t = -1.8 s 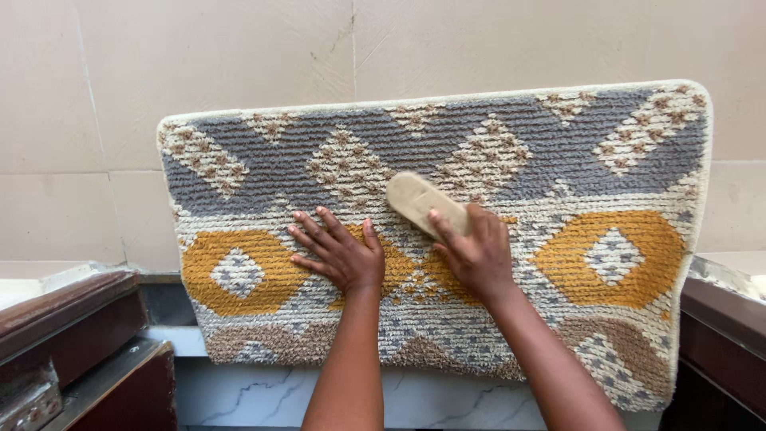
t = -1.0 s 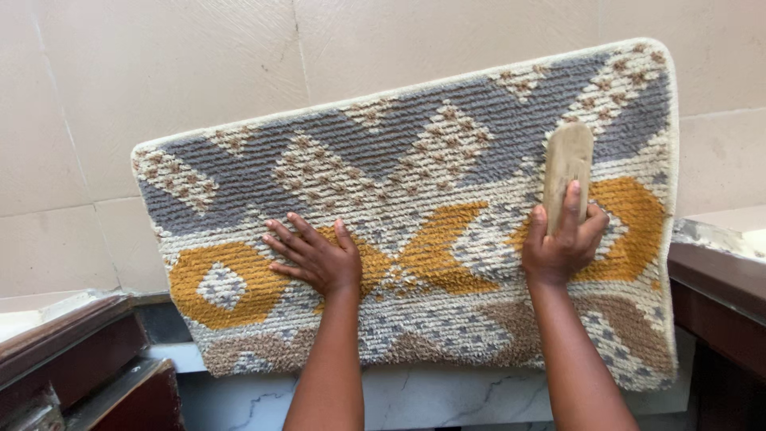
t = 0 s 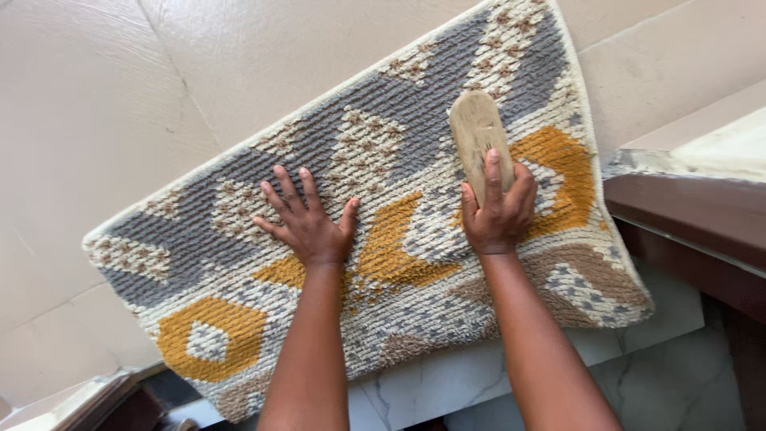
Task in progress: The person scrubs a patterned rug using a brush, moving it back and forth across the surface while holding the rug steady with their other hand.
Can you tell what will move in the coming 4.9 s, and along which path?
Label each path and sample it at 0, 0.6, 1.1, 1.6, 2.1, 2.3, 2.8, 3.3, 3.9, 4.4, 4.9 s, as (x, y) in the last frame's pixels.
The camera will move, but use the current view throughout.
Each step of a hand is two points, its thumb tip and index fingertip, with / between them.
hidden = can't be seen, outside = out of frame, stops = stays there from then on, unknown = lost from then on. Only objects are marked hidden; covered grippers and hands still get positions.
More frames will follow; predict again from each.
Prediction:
wooden scrub brush: (482, 148) (482, 145) (480, 147) (400, 169) (518, 69) (457, 95) (513, 37) (453, 71) (488, 43) (431, 100) (428, 146)
left hand: (353, 195)/(301, 169) (352, 197)/(301, 173) (347, 192)/(296, 166) (349, 196)/(297, 170) (348, 194)/(297, 168) (347, 192)/(296, 166) (349, 191)/(297, 165) (346, 192)/(294, 164) (346, 190)/(294, 162) (344, 186)/(292, 160) (341, 184)/(289, 157)
right hand: (462, 182)/(491, 150) (464, 179)/(491, 146) (463, 182)/(495, 152) (402, 206)/(422, 173) (505, 100)/(513, 74) (463, 128)/(473, 98) (496, 81)/(520, 45) (457, 98)/(463, 64) (485, 78)/(498, 43) (438, 122)/(442, 95) (435, 165)/(448, 140)

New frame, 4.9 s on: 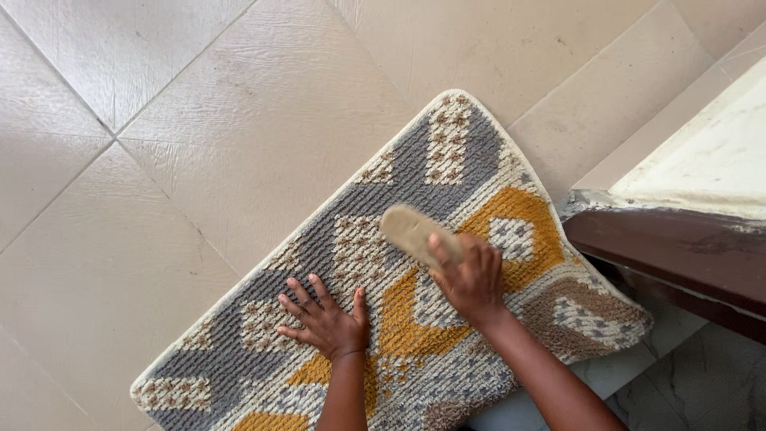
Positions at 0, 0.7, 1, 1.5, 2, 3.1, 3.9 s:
wooden scrub brush: (424, 237) (421, 230) (441, 216) (409, 242) (473, 101) (356, 246) (368, 239)
right hand: (436, 251)/(437, 228) (434, 251)/(436, 227) (454, 231)/(449, 217) (428, 250)/(418, 232) (475, 130)/(470, 103) (385, 253)/(362, 239) (395, 247)/(372, 231)

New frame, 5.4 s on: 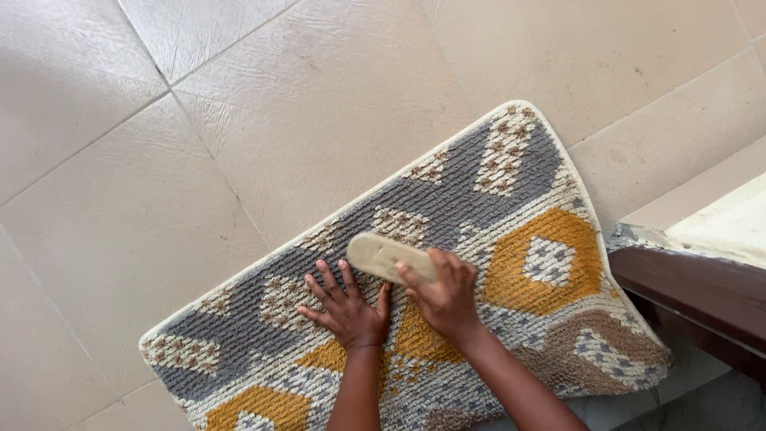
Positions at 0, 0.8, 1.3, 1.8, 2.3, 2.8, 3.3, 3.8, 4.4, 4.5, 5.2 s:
wooden scrub brush: (394, 261) (399, 247) (386, 244) (416, 219) (504, 243) (508, 245) (514, 242) (521, 246) (505, 215) (508, 215) (508, 224)
left hand: (385, 282)/(338, 260) (380, 280)/(334, 260) (380, 283)/(333, 261) (384, 286)/(338, 263) (387, 284)/(341, 265) (387, 290)/(343, 270) (388, 345)/(355, 322) (387, 348)/(355, 323) (381, 324)/(337, 303) (403, 320)/(342, 297) (445, 343)/(367, 293)
right hand: (415, 268)/(406, 251) (424, 255)/(409, 237) (414, 248)/(397, 229) (425, 255)/(419, 232) (497, 274)/(510, 251) (501, 277)/(514, 251) (506, 279)/(522, 252) (510, 281)/(529, 253) (497, 255)/(517, 225) stops

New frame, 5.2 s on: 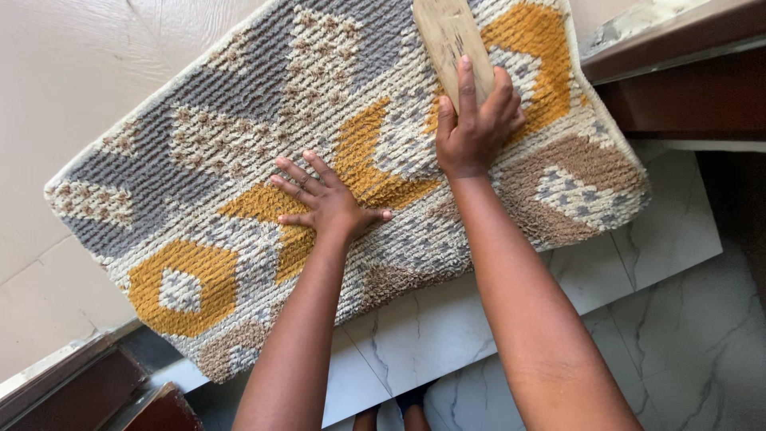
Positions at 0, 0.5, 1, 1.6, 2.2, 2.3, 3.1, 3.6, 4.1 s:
wooden scrub brush: (456, 51) (465, 79) (450, 221) (518, 254) (523, 274) (529, 278) (429, 203) (492, 243) (528, 258)
left hand: (393, 213)/(302, 153) (390, 211)/(297, 153) (383, 210)/(289, 148) (364, 246)/(364, 205) stops
right hand: (447, 94)/(468, 57) (457, 130)/(481, 94) (435, 257)/(462, 229) (478, 274)/(522, 255) (474, 282)/(523, 269) (473, 287)/(527, 278) (420, 242)/(445, 210) (458, 267)/(502, 246) (486, 282)/(530, 259)

